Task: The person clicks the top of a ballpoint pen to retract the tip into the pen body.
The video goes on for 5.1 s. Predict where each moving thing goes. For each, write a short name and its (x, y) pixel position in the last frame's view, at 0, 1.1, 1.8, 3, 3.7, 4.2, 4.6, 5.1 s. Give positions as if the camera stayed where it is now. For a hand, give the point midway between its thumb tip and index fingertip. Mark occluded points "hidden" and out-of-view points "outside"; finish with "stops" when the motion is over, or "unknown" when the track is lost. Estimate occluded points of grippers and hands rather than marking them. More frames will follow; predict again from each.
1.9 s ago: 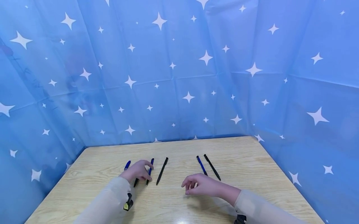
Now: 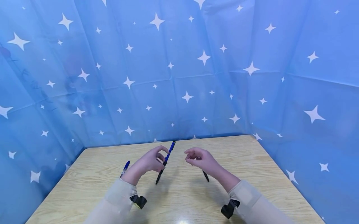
blue pen with black grip: (168, 155) (183, 155) (186, 155) (186, 155) (173, 153) (162, 154) (156, 160) (153, 163)
left hand: (171, 161) (189, 162) (192, 162) (190, 163) (177, 154) (168, 157) (161, 160) (157, 164)
right hand: (190, 157) (190, 140) (192, 139) (192, 140) (192, 148) (191, 161) (193, 170) (198, 178)

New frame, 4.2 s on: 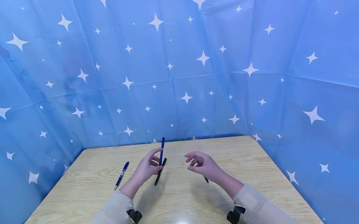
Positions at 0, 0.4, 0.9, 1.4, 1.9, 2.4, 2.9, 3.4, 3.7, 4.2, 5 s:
blue pen with black grip: (162, 155) (155, 160) (152, 164) (151, 168) (149, 170) stops
blue pen with black grip: (135, 178) (135, 178) (135, 178) (135, 178) (135, 178) (135, 178) (135, 178) (135, 178) (135, 178) (137, 174) (142, 166)
left hand: (167, 158) (160, 161) (156, 165) (155, 169) (154, 171) (153, 173) (150, 168) (144, 175) (145, 177) (143, 177) (145, 171)
right hand: (191, 162) (193, 170) (197, 178) (201, 185) (202, 188) (201, 187) (194, 181) (190, 182) (189, 183) (187, 181) (183, 169)

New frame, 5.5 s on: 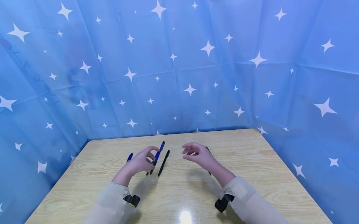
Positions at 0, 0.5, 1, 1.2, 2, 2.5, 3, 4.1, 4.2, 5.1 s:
blue pen with black grip: (158, 156) (171, 158) (177, 160) (178, 161) (181, 160) (182, 160) (182, 160) (162, 155) (160, 154) (146, 158)
left hand: (162, 159) (175, 162) (182, 166) (184, 168) (187, 168) (187, 168) (188, 167) (167, 160) (164, 158) (151, 160)
right hand: (187, 151) (186, 147) (184, 147) (184, 148) (185, 145) (186, 145) (187, 145) (191, 151) (191, 153) (197, 176)

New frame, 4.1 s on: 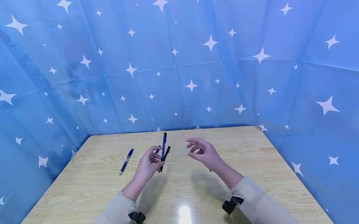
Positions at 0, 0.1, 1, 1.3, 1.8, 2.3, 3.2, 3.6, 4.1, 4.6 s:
blue pen with black grip: (163, 151) (161, 149) (147, 154) (144, 156) (144, 158) stops
blue pen with white patterned barrel: (126, 162) (126, 162) (126, 162) (126, 162) (126, 162) (126, 162) (126, 162) (125, 162) (127, 162) (134, 157)
left hand: (167, 155) (165, 153) (151, 156) (149, 158) (147, 162) (146, 161) (134, 164) (132, 165) (133, 164) (139, 160)
right hand: (192, 147) (192, 149) (198, 173) (202, 178) (205, 180) (205, 178) (193, 178) (191, 178) (187, 172) (184, 165)

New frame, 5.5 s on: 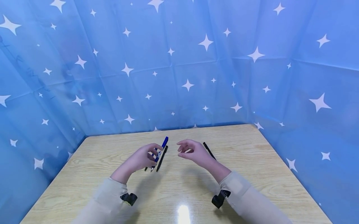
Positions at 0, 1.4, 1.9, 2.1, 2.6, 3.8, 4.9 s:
blue pen with white patterned barrel: (159, 154) (184, 154) (186, 153) (186, 153) (185, 153) (166, 149) (137, 152)
left hand: (164, 157) (189, 159) (191, 160) (191, 160) (190, 159) (169, 153) (140, 155)
right hand: (182, 149) (190, 137) (191, 136) (191, 136) (191, 136) (196, 136) (213, 154)

